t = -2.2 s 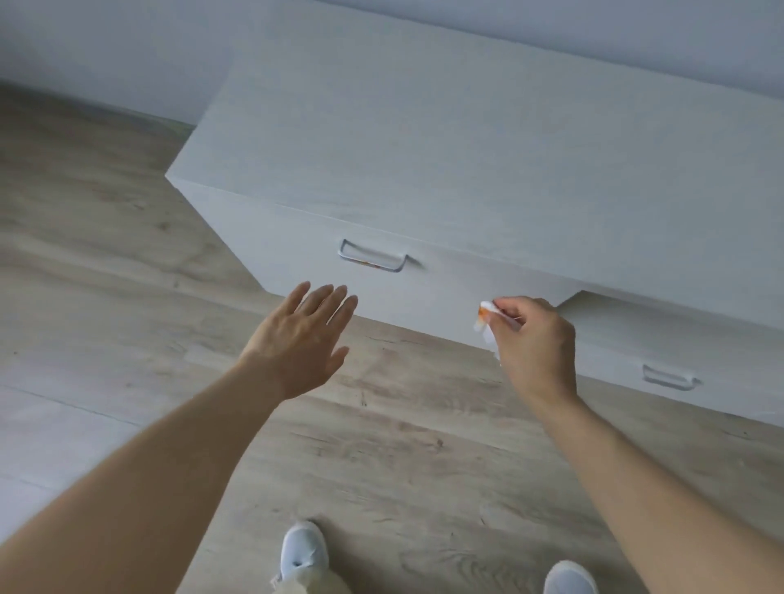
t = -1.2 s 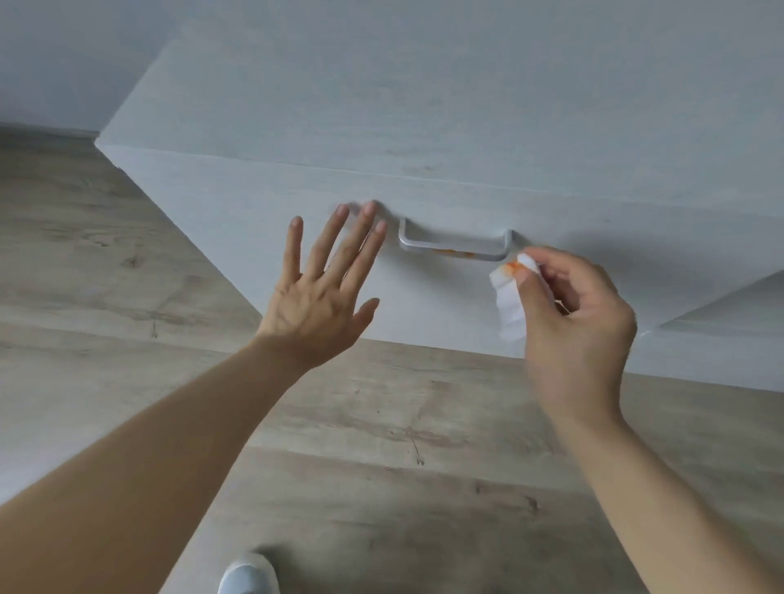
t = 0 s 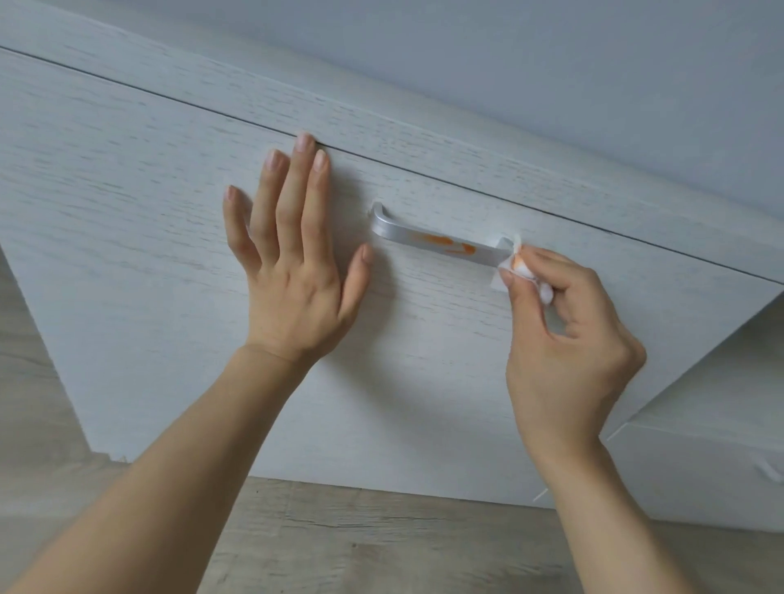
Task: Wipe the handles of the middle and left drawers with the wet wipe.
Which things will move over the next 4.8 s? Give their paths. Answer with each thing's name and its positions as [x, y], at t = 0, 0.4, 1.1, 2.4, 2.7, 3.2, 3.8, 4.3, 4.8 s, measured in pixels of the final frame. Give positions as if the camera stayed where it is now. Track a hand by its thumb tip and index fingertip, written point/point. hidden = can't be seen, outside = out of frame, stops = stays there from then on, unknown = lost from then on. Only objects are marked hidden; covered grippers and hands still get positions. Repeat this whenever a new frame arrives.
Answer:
stained white wet wipe: [519, 266] [510, 236] [490, 255] [466, 247] [449, 246] [447, 236] [468, 245] [485, 246] [441, 234]
left hand: [359, 228]/[306, 152] [367, 225]/[311, 155] [370, 234]/[325, 158] [373, 233]/[328, 156] stops
right hand: [525, 270]/[532, 258] [521, 251]/[520, 232] [501, 261]/[506, 239] [481, 247]/[476, 247] [465, 252]/[463, 248] [462, 239]/[465, 232] [476, 246]/[479, 231] [488, 243]/[501, 226] [433, 225]/[440, 212]

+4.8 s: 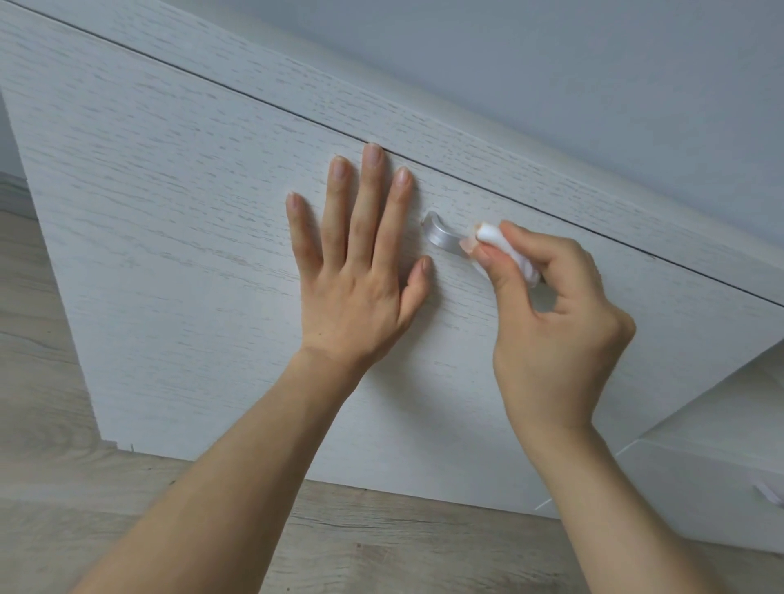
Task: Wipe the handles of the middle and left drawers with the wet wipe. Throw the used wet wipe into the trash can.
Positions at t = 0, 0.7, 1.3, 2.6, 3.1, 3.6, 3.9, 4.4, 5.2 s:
stained white wet wipe: [500, 249] [502, 251] [548, 261] [728, 116] hidden hidden hidden hidden outside
left hand: [423, 242]/[389, 164] [420, 244]/[389, 164] [413, 244]/[387, 165] [510, 38]/outside unknown
right hand: [493, 239]/[501, 226] [482, 237]/[496, 225] [536, 241]/[550, 237] [710, 107]/[711, 104] unknown

